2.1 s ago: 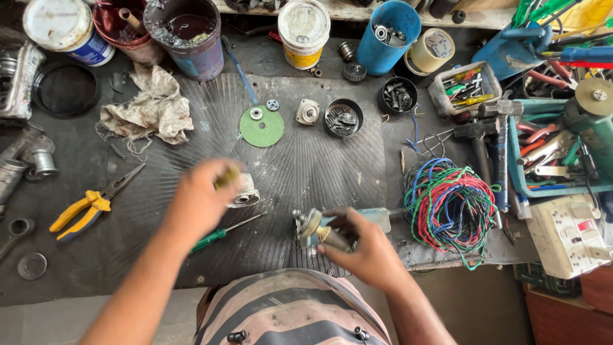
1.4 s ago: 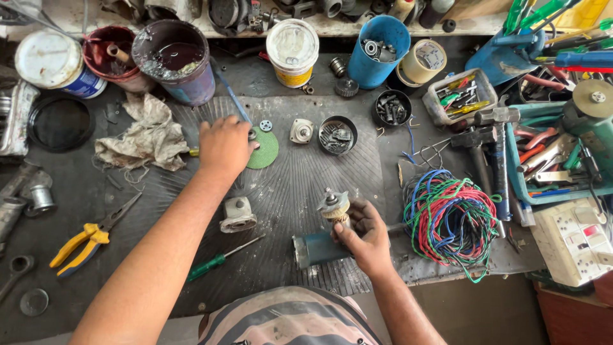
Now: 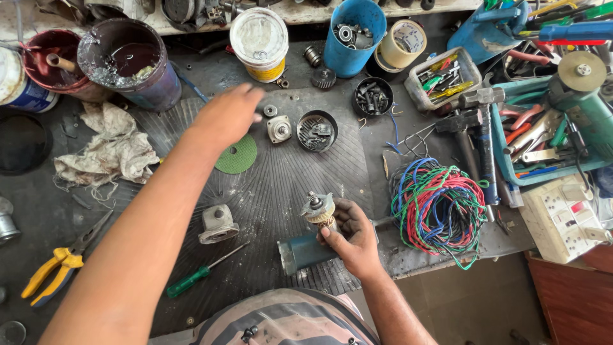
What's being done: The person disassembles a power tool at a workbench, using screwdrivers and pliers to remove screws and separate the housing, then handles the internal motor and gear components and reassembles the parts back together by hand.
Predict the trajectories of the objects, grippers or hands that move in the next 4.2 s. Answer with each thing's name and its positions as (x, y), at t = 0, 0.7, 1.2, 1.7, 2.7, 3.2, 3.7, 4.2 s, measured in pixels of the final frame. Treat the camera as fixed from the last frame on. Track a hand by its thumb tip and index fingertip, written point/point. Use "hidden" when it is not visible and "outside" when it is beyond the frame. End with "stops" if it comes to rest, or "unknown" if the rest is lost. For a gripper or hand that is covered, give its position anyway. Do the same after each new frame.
motor armature with cream fan: (323, 216) (323, 212) (325, 213) (324, 214) (301, 266) (273, 295) (269, 295) (275, 312)
gray metal bearing plate: (316, 205) (318, 202) (320, 203) (319, 204) (293, 261) (263, 292) (257, 287) (268, 301)
green grinding disc: (235, 153) (244, 125) hidden hidden outside outside outside hidden
green-handled screwdriver: (202, 273) (202, 273) (202, 273) (202, 273) (202, 273) (202, 273) (207, 268) (185, 276)
left hand: (261, 124)/(265, 98) (259, 127)/(240, 113) unknown
right hand: (324, 230)/(327, 204) (324, 226)/(328, 201) (326, 226)/(330, 200) (326, 226)/(329, 200) (308, 277)/(307, 239) (274, 316)/(271, 276) (254, 316)/(264, 295) (254, 328)/(270, 316)

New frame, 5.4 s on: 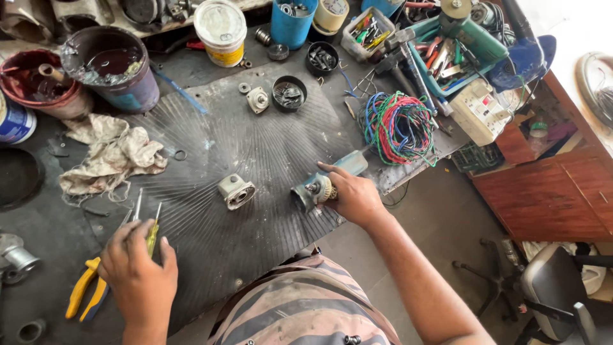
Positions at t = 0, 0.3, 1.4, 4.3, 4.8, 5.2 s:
motor armature with cream fan: (327, 190) (331, 180) (295, 199) (297, 192) stops
gray metal bearing plate: (315, 188) (321, 181) (274, 194) stops
green-handled screwdriver: (135, 217) (129, 239) stops
left hand: (166, 245)/(155, 227) (253, 241)/(261, 231) (307, 203)/(276, 212) unknown
right hand: (324, 203)/(329, 183) (337, 186)/(334, 170) (378, 41)/(384, 26) (386, 38)/(374, 26) (420, 19)/(422, 8) (412, 19)/(406, 11)

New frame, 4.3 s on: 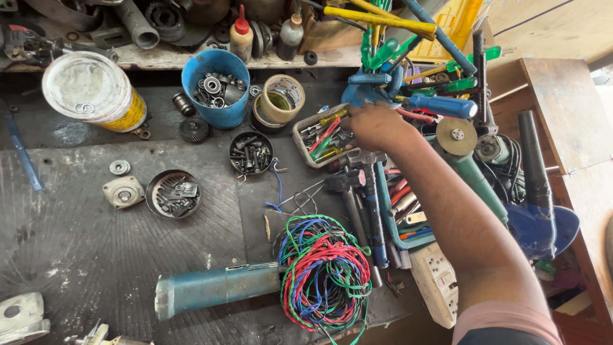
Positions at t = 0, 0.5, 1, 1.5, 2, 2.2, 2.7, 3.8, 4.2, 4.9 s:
motor armature with cream fan: (117, 340) (117, 340) (117, 340) (117, 340) (117, 340) (117, 340) (117, 340) (123, 340) outside outside
gray metal bearing plate: (91, 337) (91, 337) (91, 337) (91, 337) (91, 337) (91, 337) (91, 337) (94, 334) outside outside
right hand: (350, 150)/(342, 128) (397, 144)/(403, 130) (382, 143)/(378, 131) (355, 145)/(352, 132) (356, 140)/(346, 128) (361, 138)/(345, 128) (354, 147)/(353, 124) outside/(134, 333) outside outside

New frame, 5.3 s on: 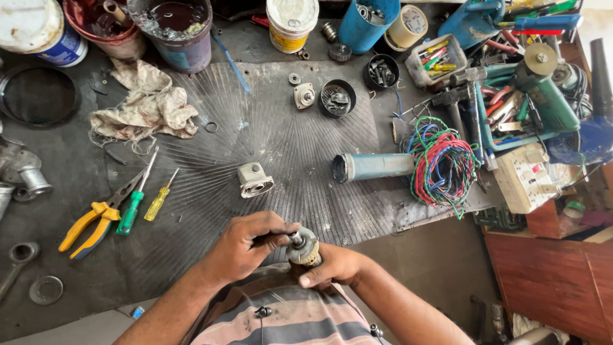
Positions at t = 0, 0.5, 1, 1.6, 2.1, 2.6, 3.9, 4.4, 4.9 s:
motor armature with cream fan: (306, 255) (303, 265) (309, 269) (317, 234) (301, 231) (294, 233) (319, 212) stops
gray metal bearing plate: (301, 242) (299, 259) (303, 267) (304, 229) (288, 227) (281, 223) (304, 212) stops
small silver combination wrench: (284, 237) (291, 258) (305, 266) (309, 231) (264, 264) (248, 243) (325, 178) stops
small metal pinion gear: hidden hidden hidden hidden (281, 225) (276, 217) (296, 213) stops
left hand: (287, 240)/(294, 228) (286, 266)/(286, 252) (303, 275)/(290, 272) (291, 220)/(287, 243) (270, 222)/(278, 243) (249, 218)/(256, 235) (294, 208)/(285, 212) stops
right hand: (306, 282)/(312, 275) (288, 281)/(286, 272) (296, 280)/(300, 275) (309, 249)/(322, 216) (307, 246)/(308, 224) (294, 247)/(302, 224) (324, 220)/(319, 202) stops

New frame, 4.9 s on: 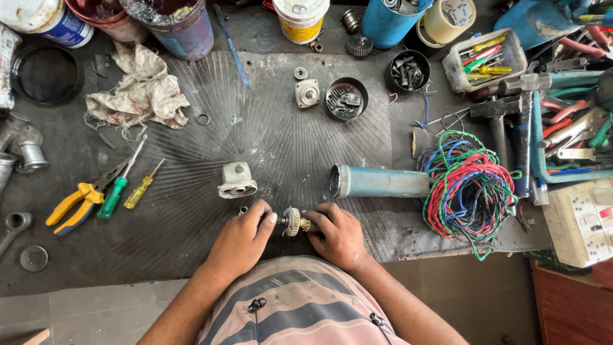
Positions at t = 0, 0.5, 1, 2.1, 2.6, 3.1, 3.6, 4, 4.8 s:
motor armature with cream fan: (304, 224) (303, 223) (304, 223) (304, 232) (307, 232) (303, 233) (315, 245) (310, 231) (321, 233)
gray metal bearing plate: (287, 221) (289, 220) (290, 219) (286, 231) (291, 230) (288, 232) (312, 240) (309, 227) (320, 230)
left hand: (271, 215)/(266, 215) (282, 223)/(282, 216) (291, 236)/(281, 206) (291, 252)/(281, 216) (301, 253)/(288, 217) (292, 250)/(281, 222) (320, 270)/(318, 216) (304, 201)/(320, 178) (296, 111)/(299, 103)
right hand: (313, 235)/(307, 211) (311, 233)/(307, 212) (311, 234)/(308, 213) (311, 238)/(306, 221) (312, 236)/(310, 221) (310, 241)/(307, 222) (306, 262)/(308, 228) (302, 248)/(310, 219) (298, 246)/(307, 220)

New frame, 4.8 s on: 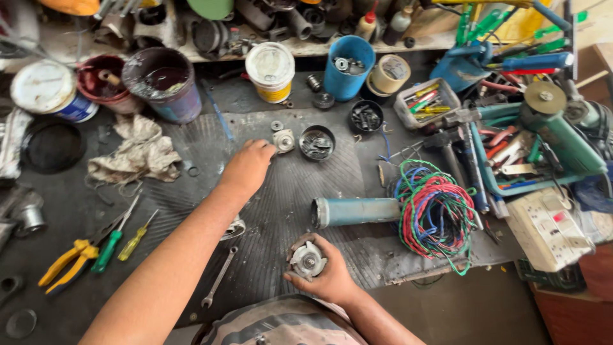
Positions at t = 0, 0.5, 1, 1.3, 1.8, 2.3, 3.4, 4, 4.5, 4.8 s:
motor armature with cream fan: (308, 264) (317, 257) (312, 257) (309, 265) (282, 255) (274, 256) (284, 244) (284, 253) (247, 247) (241, 246)
gray metal bearing plate: (307, 261) (315, 256) (309, 256) (308, 264) (280, 253) (272, 255) (282, 243) (301, 205) (268, 186) (268, 196)
yellow-handled long-nose pliers: (85, 250) (85, 250) (76, 254) (88, 244) (258, 290) (228, 309) (138, 264) stops
left hand: (275, 157)/(277, 150) (58, 236)/(48, 220) (87, 281)/(62, 244) (107, 245)/(90, 234) (261, 299)/(247, 276) (240, 304)/(220, 298) (249, 272)/(236, 242) (297, 265)/(291, 242) (267, 258)/(266, 240) (261, 256)/(255, 228)
right hand: (289, 279)/(295, 252) (297, 270)/(300, 250) (295, 273)/(295, 251) (287, 277)/(293, 257) (265, 262)/(271, 241) (258, 259)/(259, 241) (262, 259)/(270, 234) (281, 216)/(285, 193) (268, 198)/(280, 165) (286, 251)/(280, 231)

